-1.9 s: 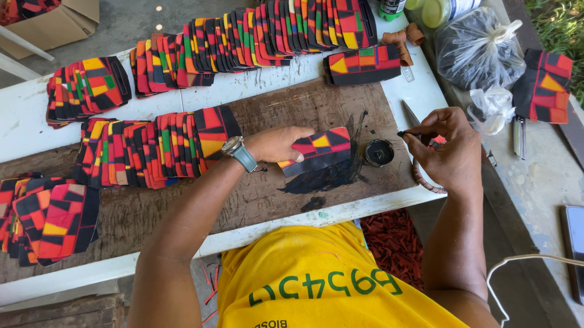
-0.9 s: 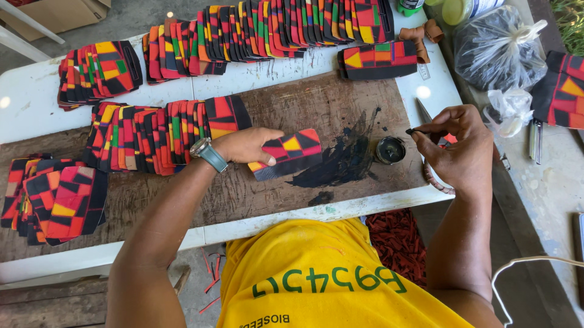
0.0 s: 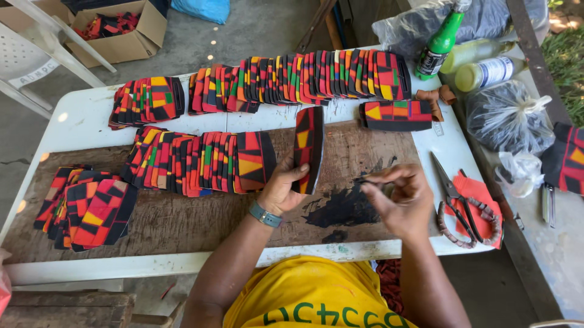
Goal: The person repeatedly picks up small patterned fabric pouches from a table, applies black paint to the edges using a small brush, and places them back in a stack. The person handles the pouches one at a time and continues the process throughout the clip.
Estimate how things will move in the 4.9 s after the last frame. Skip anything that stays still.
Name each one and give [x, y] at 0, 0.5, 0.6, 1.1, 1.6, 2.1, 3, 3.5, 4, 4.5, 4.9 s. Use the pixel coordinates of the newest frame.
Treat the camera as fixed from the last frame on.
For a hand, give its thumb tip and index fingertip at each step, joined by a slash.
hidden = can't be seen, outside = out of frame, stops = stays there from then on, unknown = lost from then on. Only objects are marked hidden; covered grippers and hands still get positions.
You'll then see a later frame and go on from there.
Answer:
patterned pouch with yellow triangle: [308, 150] [315, 146] [315, 144] [325, 159] [320, 181] [269, 167] [289, 153] [326, 156] [328, 157] [336, 178] [335, 186]
small black paint brush: [362, 181] [330, 179] [325, 195] [338, 187] [357, 150] [336, 209] [372, 181] [349, 180] [343, 199] [359, 175] [376, 147]
left hand: [307, 167]/[312, 148] [314, 162]/[320, 144] [314, 160]/[318, 141] [320, 177]/[327, 154] [310, 194]/[320, 165] [274, 184]/[271, 159] [294, 168]/[295, 148] [327, 171]/[331, 154] [328, 171]/[334, 154] [328, 192]/[340, 164] [325, 199]/[341, 170]
right hand: [367, 184]/[389, 175] [331, 179]/[346, 178] [329, 194]/[342, 191] [336, 191]/[359, 190] [360, 159]/[383, 151] [333, 213]/[340, 204] [378, 186]/[389, 174] [352, 188]/[380, 183] [343, 203]/[371, 206] [359, 180]/[389, 179] [379, 155]/[410, 154]

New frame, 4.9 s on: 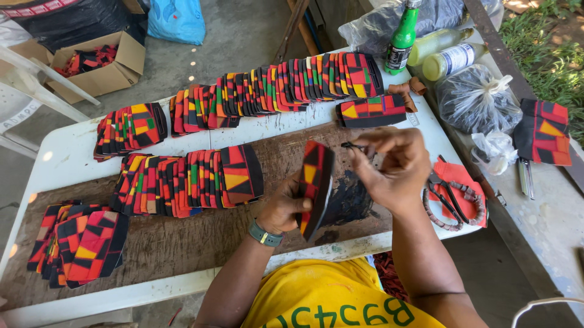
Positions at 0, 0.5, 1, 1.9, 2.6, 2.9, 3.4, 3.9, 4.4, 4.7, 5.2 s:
patterned pouch with yellow triangle: [316, 189] [303, 151] [313, 171] [263, 155] [245, 170] [247, 173] [250, 177] stops
patterned pouch with green patch: [372, 110] [372, 110] [372, 110] [372, 110] [372, 110] [372, 110] [372, 110] [372, 110] [389, 122] [388, 122] [308, 153]
small black paint brush: [349, 146] [323, 199] [334, 183] [368, 150] [381, 178] [412, 174] [428, 190] [420, 190] [428, 182] [427, 183] [422, 174]
left hand: [310, 202]/[324, 171] [305, 164]/[306, 144] [312, 184]/[318, 162] [263, 170]/[261, 141] [250, 180]/[238, 159] [284, 159]/[271, 138] [375, 128]/[367, 107] [369, 132]/[362, 114] [371, 135]/[359, 119] [371, 130]/[360, 120] [319, 169]/[316, 152]
right hand: [354, 153]/[382, 149] [322, 203]/[347, 199] [332, 186]/[359, 185] [371, 157]/[396, 146] [384, 180]/[407, 172] [416, 178]/[437, 171] [428, 195]/[445, 189] [420, 192]/[436, 189] [428, 186]/[443, 181] [428, 184]/[441, 179] [425, 174]/[431, 168]

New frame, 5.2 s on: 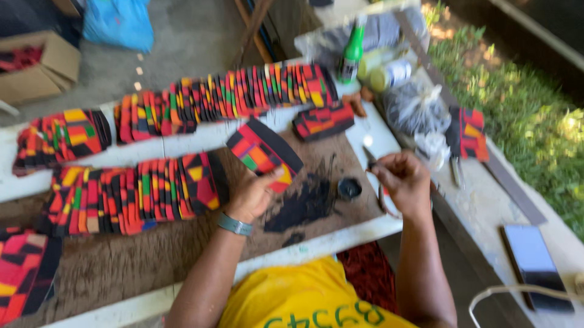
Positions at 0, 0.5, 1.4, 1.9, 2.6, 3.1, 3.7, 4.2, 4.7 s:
patterned pouch with green patch: [265, 153] [250, 178] [277, 163] [282, 158] [290, 179] [288, 192] [287, 183] [288, 179] [278, 159]
small black paint brush: [370, 169] [353, 181] [330, 177] [307, 183] [311, 181] [317, 161] [306, 172] [316, 160] [303, 184]
left hand: [276, 169]/[272, 152] [253, 181]/[251, 170] [279, 165]/[278, 145] [283, 159]/[283, 139] [289, 178]/[294, 153] [286, 195]/[296, 168] [287, 184]/[293, 157] [289, 179]/[294, 155] [279, 159]/[279, 139]
right hand: [373, 168]/[378, 163] [356, 186]/[357, 166] [334, 182]/[358, 163] [309, 187]/[328, 176] [313, 184]/[337, 175] [319, 164]/[343, 155] [311, 173]/[334, 162] [318, 163]/[343, 154] [306, 189]/[327, 183]

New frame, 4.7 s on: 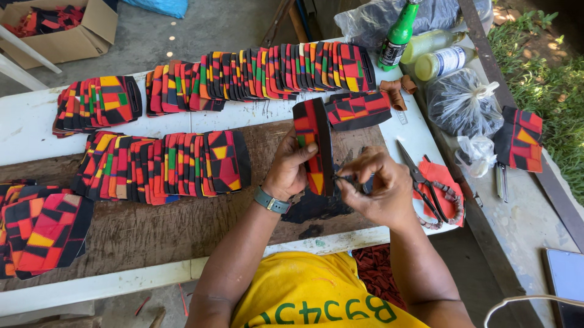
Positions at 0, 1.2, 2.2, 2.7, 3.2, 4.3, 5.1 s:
patterned pouch with green patch: [314, 148] [313, 146] [326, 177] [323, 182] [324, 185] [319, 178] [317, 169]
small black paint brush: [338, 177] [343, 188] [361, 162] [350, 168] [353, 159] [349, 167] [340, 167]
left hand: [314, 148]/[316, 127] [315, 147]/[314, 122] [325, 177]/[333, 147] [321, 183]/[332, 157] [323, 187]/[336, 160] [317, 179]/[327, 152] [315, 166]/[322, 143]
right hand: [340, 183]/[365, 180] [345, 195]/[372, 188] [362, 165]/[393, 164] [355, 176]/[388, 173] [358, 159]/[389, 157] [356, 170]/[390, 166] [342, 172]/[370, 166]

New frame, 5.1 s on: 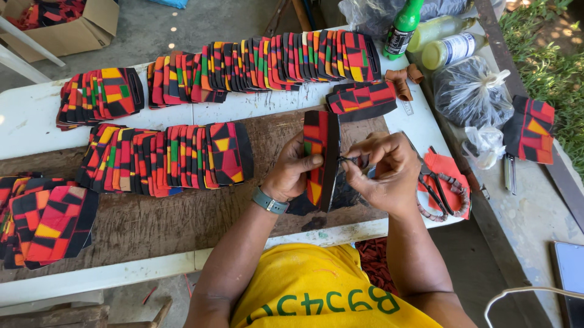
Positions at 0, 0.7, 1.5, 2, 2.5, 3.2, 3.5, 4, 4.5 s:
patterned pouch with green patch: [321, 160] [279, 129] [241, 152] [245, 149] stops
red and black patterned pouch: [363, 99] [363, 99] [363, 99] [363, 99] [381, 90] [358, 90] [351, 102] [339, 109] [349, 130]
small black paint brush: [344, 159] [348, 198] [378, 185] [395, 170] [397, 162] [401, 148] [376, 170] [364, 177] [369, 163]
left hand: [319, 158]/[326, 134] [279, 127]/[270, 100] [248, 144]/[230, 111] [362, 109]/[354, 84] [358, 112]/[345, 101] [332, 128]/[333, 101] [331, 131]/[334, 108] [334, 132]/[335, 106] [343, 148]/[348, 119]
right hand: [346, 164]/[375, 157] [348, 203]/[364, 200] [380, 187]/[398, 179] [399, 172]/[407, 153] [381, 169]/[382, 159] [405, 155]/[429, 145] [380, 179]/[410, 166] [365, 183]/[397, 176] [370, 167]/[403, 165]

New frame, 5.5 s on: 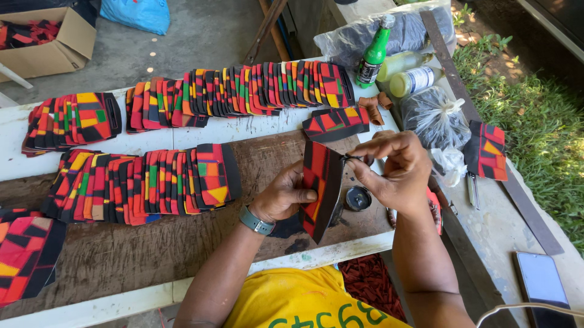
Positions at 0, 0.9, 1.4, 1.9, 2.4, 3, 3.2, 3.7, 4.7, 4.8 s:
red and black patterned pouch: [322, 190] [318, 191] [314, 177] [304, 160] [293, 146] [281, 152] [285, 153] [309, 155] [302, 157] [301, 157]
small black paint brush: [349, 158] [349, 162] [342, 165] [333, 177] [333, 197] [355, 191] [351, 189] [339, 184] [333, 204] [328, 205]
left hand: [316, 197]/[328, 169] [313, 198]/[325, 169] [312, 183]/[320, 152] [307, 167]/[307, 139] [294, 155]/[290, 129] [281, 160]/[276, 137] [282, 161]/[280, 138] [307, 164]/[307, 138] [301, 163]/[300, 138] [301, 163]/[300, 136]
right hand: [354, 163]/[382, 154] [355, 166]/[384, 150] [347, 171]/[375, 154] [335, 182]/[362, 169] [334, 203]/[357, 197] [354, 193]/[357, 178] [350, 193]/[352, 181] [344, 190]/[377, 183] [336, 207]/[348, 204] [333, 209]/[353, 205]

